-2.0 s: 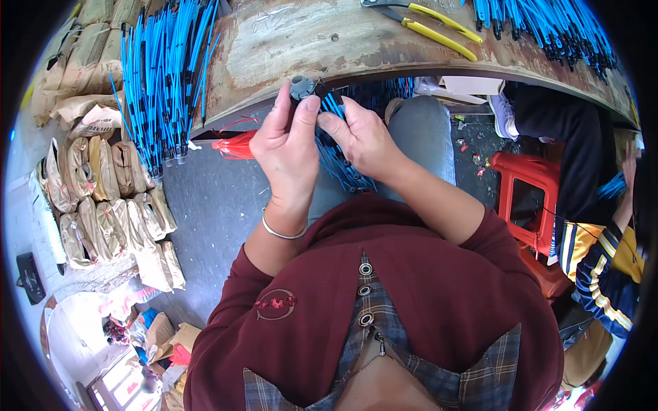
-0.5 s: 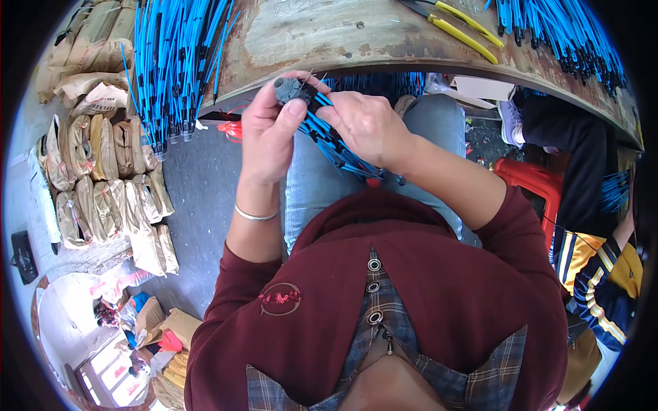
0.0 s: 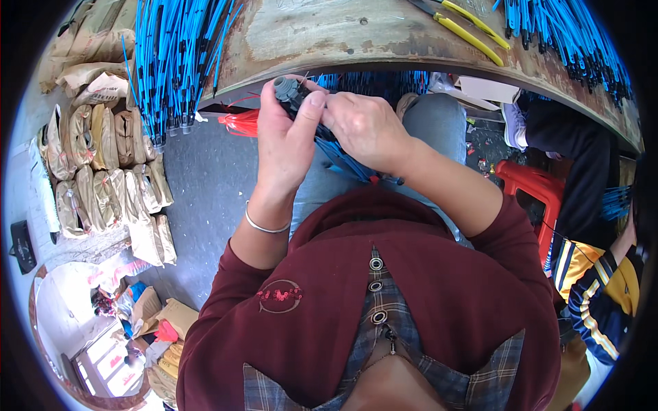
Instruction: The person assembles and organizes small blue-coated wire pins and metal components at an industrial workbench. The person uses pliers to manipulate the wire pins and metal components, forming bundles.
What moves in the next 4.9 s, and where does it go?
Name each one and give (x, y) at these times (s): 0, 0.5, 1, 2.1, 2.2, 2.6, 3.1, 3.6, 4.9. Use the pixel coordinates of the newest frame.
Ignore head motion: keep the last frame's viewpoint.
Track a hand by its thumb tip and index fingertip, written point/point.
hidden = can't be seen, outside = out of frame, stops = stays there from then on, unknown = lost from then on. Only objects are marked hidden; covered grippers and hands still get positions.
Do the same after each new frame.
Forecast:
bundle of blue umbrella ribs with black joints: (331, 144) (330, 152) (317, 154) (333, 151) (329, 150) (345, 148) (329, 165) (339, 164) (366, 194)
yellow-handled pliers: (461, 25) (461, 25) (461, 25) (461, 25) (461, 25) (434, 1) (422, 81) (417, 97) (447, 199)
left hand: (317, 97)/(308, 84) (317, 137)/(314, 107) (300, 120)/(297, 117) (318, 118)/(317, 116) (319, 115)/(315, 115) (351, 109)/(350, 93) (361, 147)/(339, 106) (379, 139)/(350, 104) (403, 192)/(407, 144)
right hand: (323, 118)/(325, 103) (329, 135)/(327, 124) (330, 127)/(324, 113) (354, 125)/(352, 116) (396, 88)/(395, 77) (444, 10)/outside (433, 83)/(425, 51) (446, 96)/(404, 81) (467, 243)/(445, 190)

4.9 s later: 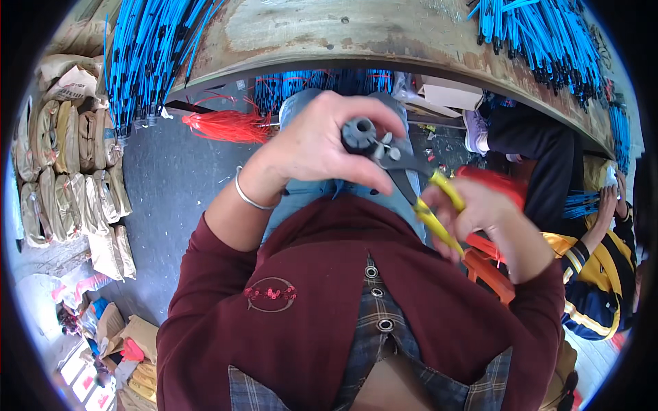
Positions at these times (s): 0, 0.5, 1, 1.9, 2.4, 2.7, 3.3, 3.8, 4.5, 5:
bundle of blue umbrella ribs with black joints: (345, 183) (347, 185) (340, 179) (332, 161) (340, 164) (336, 160) (334, 168) (362, 160) (331, 149) (336, 180)
yellow-handled pliers: (422, 191) (422, 194) (422, 157) (453, 125) (413, 118) (392, 70) (412, 132) (430, 218) (413, 159) (416, 161)
left hand: (384, 180)/(387, 134) (383, 176)/(388, 138) (398, 153)/(377, 124) (357, 140)/(355, 77) (366, 138)/(374, 101) (361, 133)/(365, 101) (366, 148)/(357, 105) (378, 194)/(379, 151) (350, 174)/(342, 129) (364, 176)/(365, 132)
right hand: (445, 233)/(419, 184) (452, 242)/(410, 209) (435, 182)/(424, 140) (425, 158)/(422, 105) (382, 136)/(413, 68) (370, 113)/(392, 55) (425, 144)/(411, 118) (422, 254)/(378, 208) (413, 190)/(410, 149) (434, 234)/(407, 174)

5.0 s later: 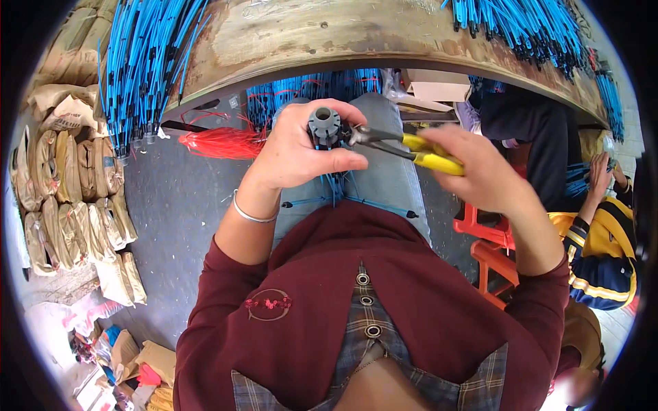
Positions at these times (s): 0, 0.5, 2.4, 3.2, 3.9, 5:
bundle of blue umbrella ribs with black joints: (332, 177) (336, 177) hidden (394, 161) (312, 155) (341, 161)
yellow-handled pliers: (409, 148) (412, 149) (406, 37) stops
left hand: (359, 170)/(357, 127) (373, 162)/(364, 127) unknown
right hand: (437, 222)/(404, 166) (449, 184)/(420, 124) (348, 193)/(349, 173) (382, 185)/(384, 142) (324, 176)/(326, 124) (363, 195)/(346, 161)

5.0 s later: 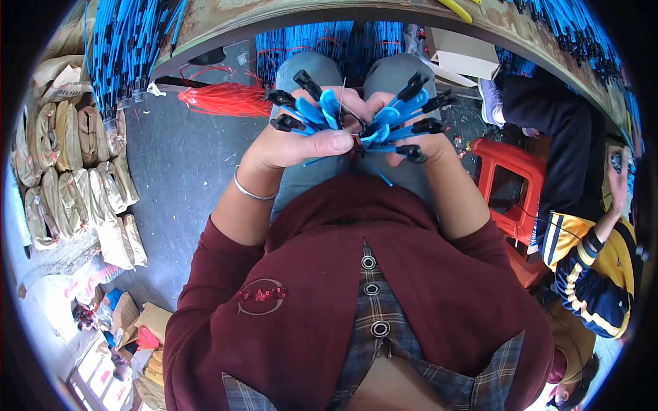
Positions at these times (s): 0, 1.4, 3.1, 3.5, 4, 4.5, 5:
bundle of blue umbrella ribs with black joints: (360, 125) (342, 109) (324, 122) (327, 120) (334, 107) (342, 113) (359, 135)
gray notched plastic hub: hidden hidden (322, 97) (327, 91) (331, 73) (337, 90) (351, 107)
left hand: (350, 148)/(365, 124) (315, 122)/(326, 62) (308, 106)/(325, 66) (314, 102)/(329, 77) (297, 108)/(324, 74) (340, 110)/(337, 79) (348, 127)/(348, 98)
right hand: (383, 167)/(364, 126) (348, 127)/(355, 106) (338, 136)/(340, 107) (338, 133)/(350, 102) (339, 116)/(350, 85) (361, 111)/(360, 96) (381, 142)/(380, 126)

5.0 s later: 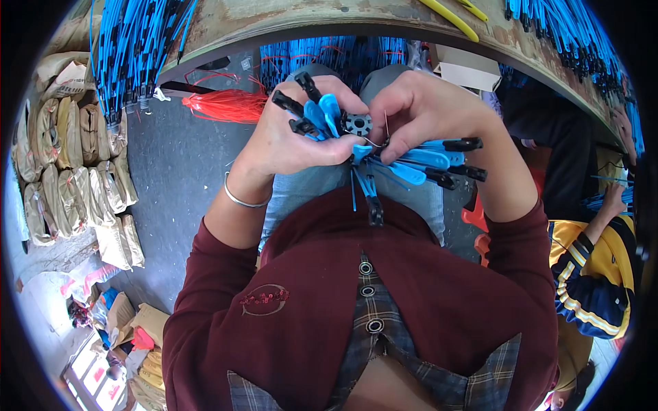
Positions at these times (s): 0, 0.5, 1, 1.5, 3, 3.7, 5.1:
bundle of blue umbrella ribs with black joints: (365, 152) (367, 160) (372, 155) (360, 147) (336, 138) (345, 131) (367, 111)
gray notched plastic hub: (358, 124) (365, 146) (373, 132) (363, 129) (337, 132) (346, 126) (366, 110)
left hand: (354, 145)/(355, 116) (355, 162)/(368, 123) (365, 145)/(366, 111) (357, 147)/(367, 100) (349, 153)/(322, 132) (354, 148)/(331, 127) (365, 126)/(313, 87)
right hand: (386, 160)/(385, 143) (375, 150)/(380, 127) (383, 158)/(384, 125) (378, 163)/(354, 114) (349, 149)/(349, 91) (357, 152)/(340, 117) (373, 134)/(369, 109)

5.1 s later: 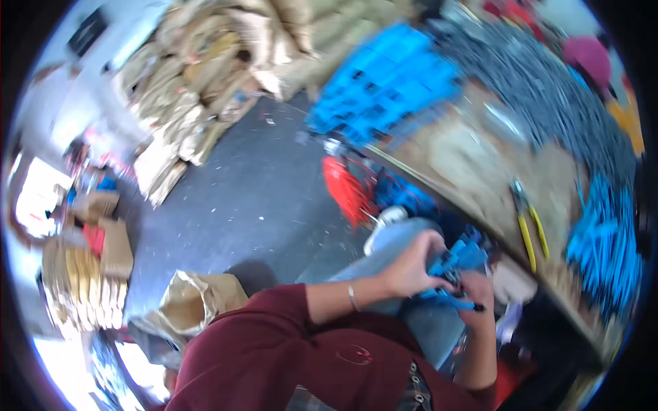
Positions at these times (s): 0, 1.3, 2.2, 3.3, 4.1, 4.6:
bundle of blue umbrella ribs with black joints: (452, 277) (457, 274) (446, 258) (449, 284) (436, 268) (431, 287)
yellow-handled pliers: (528, 224) (528, 224) (528, 224) (528, 224) (528, 224) (555, 267)
gray notched plastic hub: (452, 276) (458, 272) hidden (449, 279) (430, 266) (428, 279)
left hand: (447, 286)/(438, 244) (448, 272)/(454, 251) (447, 260)/(451, 232) (451, 297)/(456, 278) (438, 276)/(444, 268) (434, 294)/(437, 286)
right hand: (444, 293)/(452, 277) (451, 289)/(454, 277) (443, 276)/(447, 267) (442, 298)/(449, 288) (541, 238)/(556, 229) (529, 258)/(542, 229)

